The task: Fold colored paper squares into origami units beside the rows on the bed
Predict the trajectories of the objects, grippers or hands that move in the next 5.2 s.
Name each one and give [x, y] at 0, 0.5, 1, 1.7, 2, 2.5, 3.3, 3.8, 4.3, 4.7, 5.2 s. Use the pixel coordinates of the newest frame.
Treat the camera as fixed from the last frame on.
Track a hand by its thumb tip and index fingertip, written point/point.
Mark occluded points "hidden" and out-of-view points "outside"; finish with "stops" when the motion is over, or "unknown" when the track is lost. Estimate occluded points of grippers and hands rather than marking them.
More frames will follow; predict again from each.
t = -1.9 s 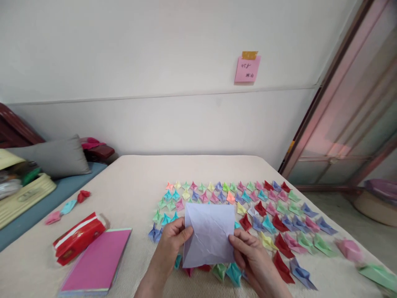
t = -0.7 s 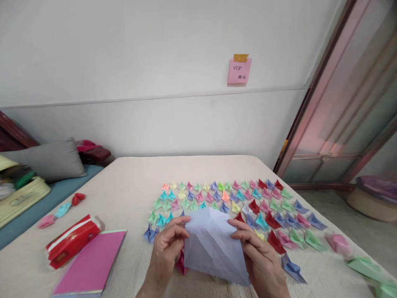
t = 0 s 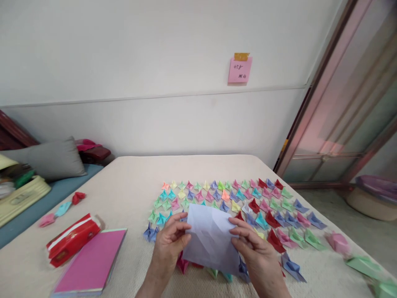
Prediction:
lavender origami paper square: [211, 238] [210, 235] [211, 232] [200, 233] [201, 231] [206, 227] [209, 229] [213, 238] [210, 231] [213, 236] [211, 242]
left hand: [190, 235]/[191, 229] [192, 235]/[192, 229] [186, 229]/[186, 231] [198, 232]/[195, 239] [198, 232]/[201, 235] [205, 236]/[204, 244] [200, 232]/[200, 235] [204, 235]/[200, 240] [210, 241]/[208, 234] [210, 243]/[209, 239] [213, 243]/[210, 238]
right hand: [233, 236]/[232, 233] [229, 241]/[225, 228] [237, 241]/[231, 239] [217, 264]/[203, 262] [217, 253]/[209, 253] [216, 239]/[221, 247] [214, 242]/[213, 237] [220, 249]/[220, 223] [220, 240]/[221, 224] [228, 243]/[228, 229] [229, 247]/[224, 241]

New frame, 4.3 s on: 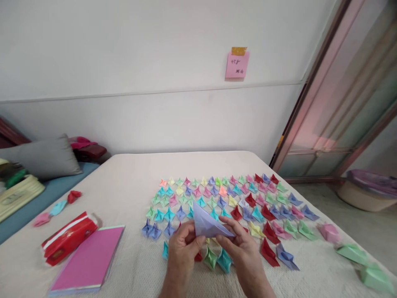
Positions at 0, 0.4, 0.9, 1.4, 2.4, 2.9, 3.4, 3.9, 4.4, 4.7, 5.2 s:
lavender origami paper square: [208, 225] [210, 230] [208, 235] [208, 234] [212, 248] [211, 241] [209, 238] [207, 234] [207, 240] [207, 249] [212, 246]
left hand: [207, 235]/[205, 228] [208, 237]/[206, 233] [210, 236]/[208, 232] [208, 235]/[208, 235] [211, 239]/[213, 236] [205, 238]/[207, 237] [202, 234]/[203, 236] [200, 232]/[198, 229] [202, 236]/[203, 232] [202, 238]/[205, 237] [196, 231]/[194, 228]
right hand: [217, 233]/[218, 218] [225, 236]/[225, 223] [226, 240]/[221, 234] [223, 243]/[216, 241] [215, 243]/[218, 253] [222, 238]/[225, 248] [223, 234]/[222, 238] [222, 234]/[218, 232] [221, 242]/[219, 240] [219, 241]/[222, 247] [225, 236]/[225, 244]

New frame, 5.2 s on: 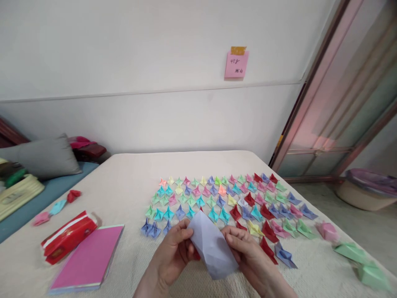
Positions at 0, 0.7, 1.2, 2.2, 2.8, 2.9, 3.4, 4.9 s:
lavender origami paper square: [211, 244] [208, 234] [199, 225] [198, 225] [201, 233] [202, 233] [208, 231] [210, 234]
left hand: [194, 229]/[193, 227] [197, 228]/[194, 229] [189, 221]/[193, 226] [193, 223]/[191, 230] [198, 226]/[200, 227] [198, 225]/[200, 227] [198, 226]/[197, 230] [199, 231]/[194, 236]
right hand: [223, 234]/[223, 243] [215, 235]/[218, 242] [211, 247]/[208, 233] [210, 246]/[205, 246] [208, 247]/[209, 229] [205, 247]/[206, 235] [214, 243]/[218, 239] [220, 234]/[215, 225]

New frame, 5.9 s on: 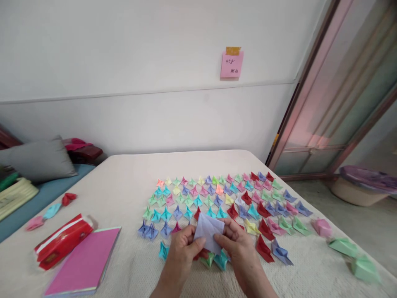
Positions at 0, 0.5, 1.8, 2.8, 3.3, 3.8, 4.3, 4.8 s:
lavender origami paper square: [209, 233] [201, 239] [211, 236] [208, 237] [208, 241] [209, 238] [206, 236] [204, 231]
left hand: [207, 236]/[206, 237] [201, 230]/[200, 234] [200, 241]/[205, 229] [198, 242]/[204, 246] [203, 243]/[206, 239] [198, 239]/[203, 240] [194, 235]/[199, 242] [201, 238]/[193, 236]
right hand: [213, 234]/[215, 224] [207, 243]/[208, 238] [216, 238]/[216, 215] [218, 244]/[212, 235] [213, 245]/[208, 240] [218, 242]/[212, 240] [218, 245]/[210, 246] [216, 239]/[214, 234]

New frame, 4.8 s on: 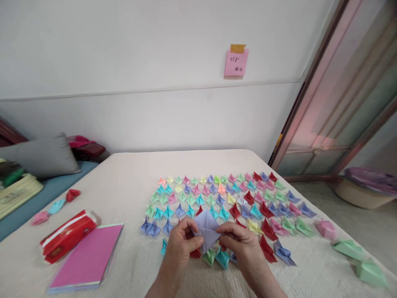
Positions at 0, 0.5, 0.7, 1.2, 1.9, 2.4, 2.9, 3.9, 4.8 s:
lavender origami paper square: [207, 229] [207, 229] [207, 229] [207, 227] [215, 237] [210, 239] [211, 238] [207, 242] [209, 242]
left hand: [204, 237]/[196, 234] [205, 236]/[202, 234] [205, 239]/[202, 235] [206, 239]/[202, 237] [213, 251]/[208, 246] [209, 234]/[207, 236] [203, 227]/[204, 241] [202, 231]/[200, 219] [209, 241]/[208, 246]
right hand: [218, 237]/[217, 233] [220, 238]/[216, 238] [220, 237]/[216, 237] [218, 232]/[220, 231] [213, 235]/[213, 241] [209, 237]/[211, 243] [210, 237]/[210, 242] [216, 234]/[215, 222] [213, 243]/[216, 247]

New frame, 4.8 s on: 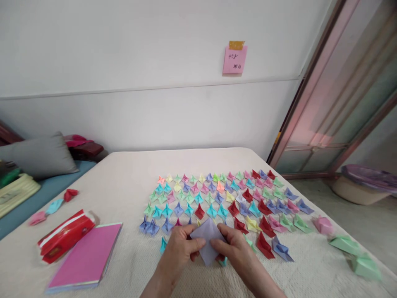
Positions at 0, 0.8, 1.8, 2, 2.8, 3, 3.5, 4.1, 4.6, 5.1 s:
lavender origami paper square: [208, 240] [212, 247] [213, 245] [213, 243] [211, 241] [211, 241] [210, 242] [210, 242] [209, 243] [212, 239]
left hand: [208, 238]/[207, 244] [202, 245]/[212, 247] [208, 247]/[215, 234] [211, 252]/[207, 224] [207, 232]/[206, 241] [206, 232]/[206, 239] [206, 232]/[204, 242] [206, 235]/[204, 235] [203, 230]/[203, 219] [216, 243]/[209, 248]
right hand: [212, 241]/[215, 244] [224, 243]/[218, 245] [216, 239]/[220, 247] [216, 236]/[220, 245] [213, 236]/[216, 244] [212, 235]/[214, 243] [212, 237]/[215, 246] [212, 237]/[215, 246] [211, 238]/[214, 247] [214, 237]/[217, 242]

